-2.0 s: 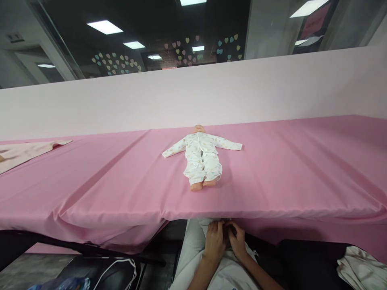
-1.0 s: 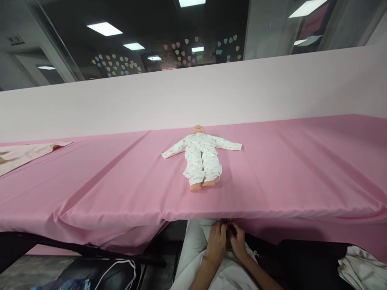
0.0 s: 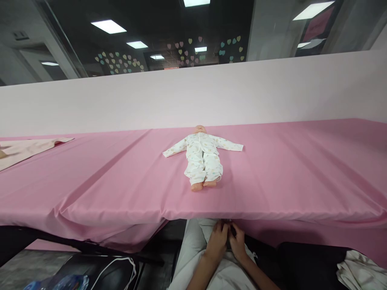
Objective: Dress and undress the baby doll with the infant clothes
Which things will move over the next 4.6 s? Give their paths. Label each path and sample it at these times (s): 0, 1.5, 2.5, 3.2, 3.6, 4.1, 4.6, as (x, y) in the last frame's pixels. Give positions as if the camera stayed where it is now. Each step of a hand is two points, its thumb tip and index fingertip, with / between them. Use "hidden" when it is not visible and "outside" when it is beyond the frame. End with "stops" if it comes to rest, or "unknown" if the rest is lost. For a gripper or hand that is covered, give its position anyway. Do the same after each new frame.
left hand: (221, 240)/(230, 226) (221, 233)/(228, 225) (220, 234)/(223, 231) (195, 144)/(196, 148) (197, 132)/(198, 134) (198, 133)/(198, 134) (200, 131)/(200, 131)
right hand: (228, 227)/(225, 226) (228, 229)/(225, 226) (228, 230)/(224, 229) (225, 191)/(225, 192) (203, 131)/(199, 131) (201, 134)/(199, 132) unknown

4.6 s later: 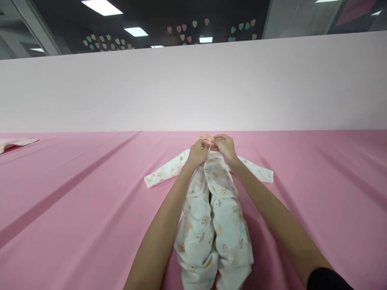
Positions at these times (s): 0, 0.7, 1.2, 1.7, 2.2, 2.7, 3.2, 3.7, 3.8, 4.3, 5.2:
white patterned infant shirt: (209, 171) (208, 171) (209, 171) (208, 174) (208, 175) (208, 173) (224, 171) (233, 166) stops
white patterned infant pants: (213, 235) (213, 235) (213, 235) (213, 235) (213, 235) (213, 235) (213, 235) (213, 223) (212, 224) (214, 228) (217, 245)
left hand: (207, 146)/(208, 147) (201, 157)/(205, 146) (205, 153)/(209, 144) (202, 170)/(211, 163) (204, 167)/(219, 151) (208, 161)/(218, 148) (194, 158)/(197, 147) (205, 175)/(203, 156) (206, 178)/(203, 162) (204, 184)/(205, 176) (210, 210)/(202, 203)

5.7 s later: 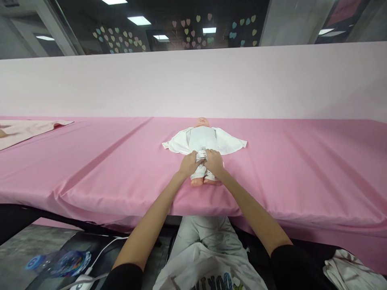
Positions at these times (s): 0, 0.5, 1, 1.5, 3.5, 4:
white patterned infant pants: (203, 165) (204, 169) (204, 172) (204, 179) (211, 267) (226, 209)
left hand: (201, 160)/(198, 157) (207, 177)/(200, 160) (207, 176)/(198, 166) (205, 182)/(200, 170) unknown
right hand: (207, 160)/(207, 156) (208, 177)/(207, 159) (206, 180)/(209, 163) (210, 183)/(209, 177) (248, 269)/(275, 281) (224, 205)/(229, 199)

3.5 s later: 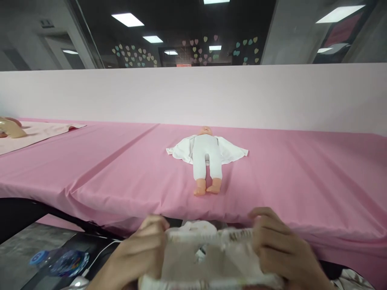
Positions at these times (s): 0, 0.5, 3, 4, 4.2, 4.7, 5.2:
white patterned infant pants: (209, 256) (224, 207) outside outside hidden hidden hidden
right hand: (241, 260)/(265, 271) (222, 206)/(228, 201) unknown

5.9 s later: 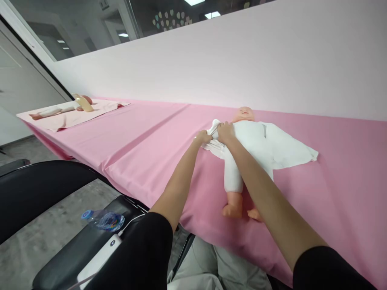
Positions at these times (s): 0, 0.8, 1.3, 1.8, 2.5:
white patterned infant shirt: (276, 147) (270, 147) (275, 147) (285, 148) (286, 153)
left hand: (211, 141)/(210, 137) (206, 141)/(208, 132) (212, 136)/(209, 134) (222, 137)/(221, 129) (241, 145)/(238, 140)
right hand: (219, 137)/(219, 126) (229, 125)/(227, 120) (220, 134)/(220, 126) (262, 127)/(255, 128) (269, 133)/(266, 131)

